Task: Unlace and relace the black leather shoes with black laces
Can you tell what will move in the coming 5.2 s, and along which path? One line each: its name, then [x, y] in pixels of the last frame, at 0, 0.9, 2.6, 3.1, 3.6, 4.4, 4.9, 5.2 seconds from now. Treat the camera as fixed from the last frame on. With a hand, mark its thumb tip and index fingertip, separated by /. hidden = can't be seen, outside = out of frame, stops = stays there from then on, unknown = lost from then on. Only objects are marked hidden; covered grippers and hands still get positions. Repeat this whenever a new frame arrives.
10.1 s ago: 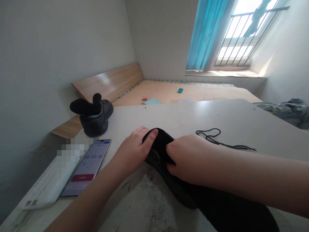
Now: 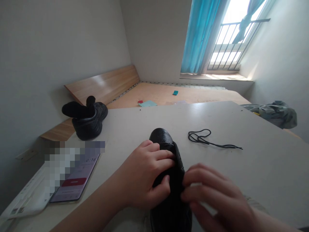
black shoelace: [206, 139] hidden [180, 136] [172, 138] [171, 139] [172, 145] [174, 144] [171, 143]
left hand: [168, 178]/[173, 172] [152, 135]/[157, 139] [116, 120]/[113, 128] [151, 137]/[152, 145] [157, 144]/[167, 150] [162, 148]/[167, 153] stops
right hand: [189, 194]/[182, 195] [157, 135]/[167, 147] unknown

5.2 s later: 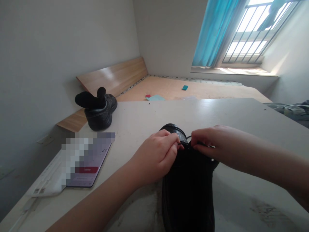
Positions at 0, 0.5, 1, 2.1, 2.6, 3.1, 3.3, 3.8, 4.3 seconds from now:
black shoelace: [188, 140] [196, 142] [162, 131] [198, 151] [200, 151] [182, 144] [169, 134] [162, 140] [162, 141]
left hand: [177, 144]/[183, 151] [159, 125]/[154, 138] [158, 141]/[150, 150] [160, 139]/[157, 150] [168, 133]/[170, 134] [168, 132]/[170, 138] [168, 132]/[169, 139] [162, 128]/[159, 142] [161, 124]/[163, 136]
right hand: [198, 147]/[198, 153] [200, 106]/[199, 113] [169, 144]/[167, 149] [170, 130]/[172, 133] [166, 123]/[169, 129] [165, 126]/[155, 128] [166, 126]/[155, 128] [163, 127]/[163, 132] [167, 126]/[167, 132]

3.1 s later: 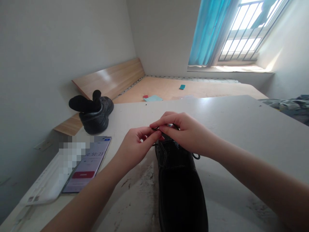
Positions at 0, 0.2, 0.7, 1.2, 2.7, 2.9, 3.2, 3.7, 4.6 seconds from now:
black shoelace: [177, 144] [163, 135] [156, 141] [156, 142] hidden hidden [197, 135] [187, 133] [180, 138]
left hand: [162, 133]/[165, 139] [162, 134]/[164, 140] [156, 129]/[154, 144] [154, 125]/[158, 137] [163, 136]/[172, 138] [168, 141]/[176, 145] [162, 133]/[170, 135] [171, 140]/[173, 146] [173, 136]/[173, 147]
right hand: [159, 128]/[149, 130] [160, 127]/[149, 129] [157, 128]/[157, 133] [160, 127]/[162, 133] unknown

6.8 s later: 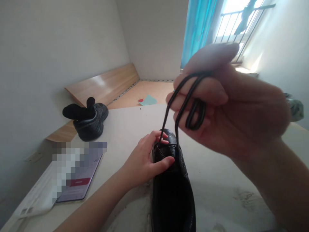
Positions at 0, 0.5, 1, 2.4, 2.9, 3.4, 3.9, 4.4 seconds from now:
black shoelace: [182, 108] [167, 102] [165, 119] [165, 147] [167, 146] [166, 147] [164, 148] [163, 148]
left hand: [172, 158]/[167, 142] [170, 155]/[175, 142] [148, 129]/[146, 147] [150, 137]/[155, 139] [154, 141]/[151, 152] [152, 143]/[142, 158] [147, 155]/[144, 166] [151, 158]/[140, 167]
right hand: [197, 62]/[193, 73] [183, 65]/[167, 78] [174, 90]/[172, 96] [186, 156]/[195, 159] [181, 159]/[190, 162] [183, 157]/[187, 163] [180, 157]/[187, 161] [179, 163]/[175, 158]

